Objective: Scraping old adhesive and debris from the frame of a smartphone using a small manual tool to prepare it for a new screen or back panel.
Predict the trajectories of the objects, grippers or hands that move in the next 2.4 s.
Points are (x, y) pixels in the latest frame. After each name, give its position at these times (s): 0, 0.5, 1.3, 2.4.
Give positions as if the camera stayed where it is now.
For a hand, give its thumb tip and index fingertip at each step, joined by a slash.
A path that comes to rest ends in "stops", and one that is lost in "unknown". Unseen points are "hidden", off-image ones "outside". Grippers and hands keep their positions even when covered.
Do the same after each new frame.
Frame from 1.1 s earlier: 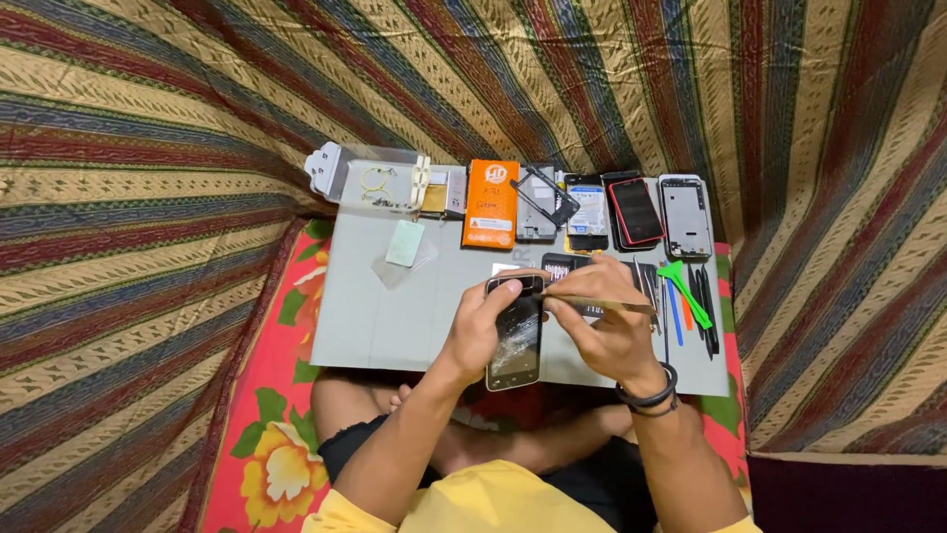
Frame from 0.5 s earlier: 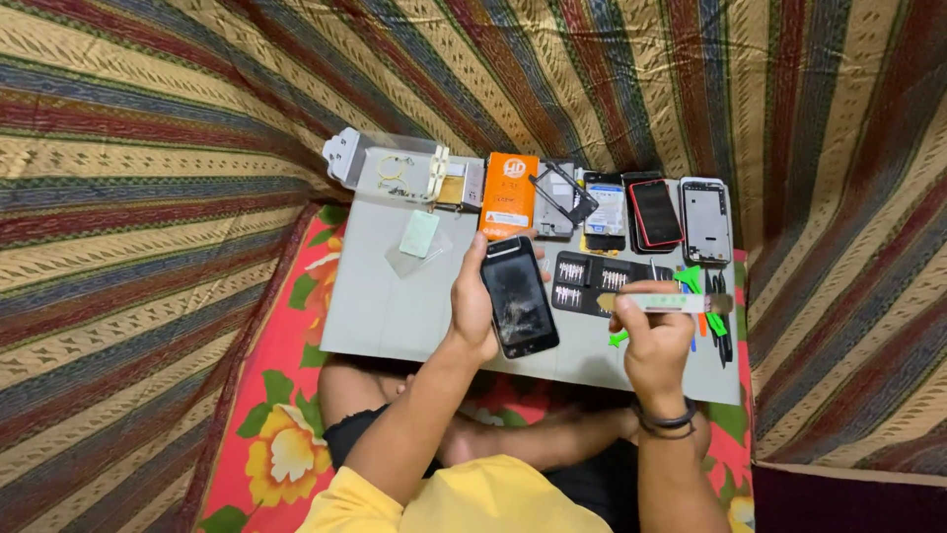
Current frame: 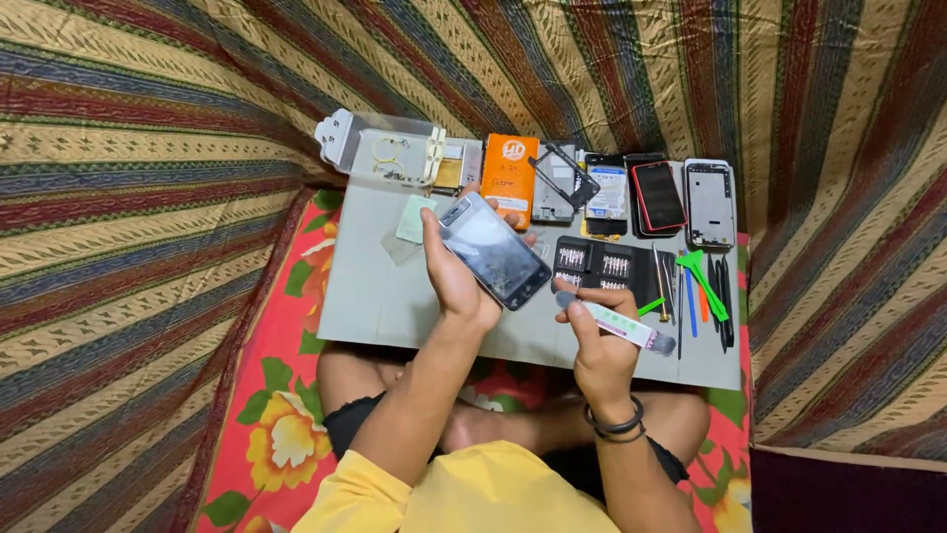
black smartphone with cracked screen: (493, 250) (485, 252) (482, 255) (495, 280)
flat metal pry tool with white label: (616, 323) (593, 318) (592, 311) (585, 309)
left hand: (419, 205)/(476, 181) (400, 222)/(451, 181) (402, 239)/(443, 188) (453, 311)/(479, 227)
right hand: (570, 302)/(580, 296) (548, 302)/(556, 298) (547, 298)/(552, 291) (542, 292)/(549, 286)

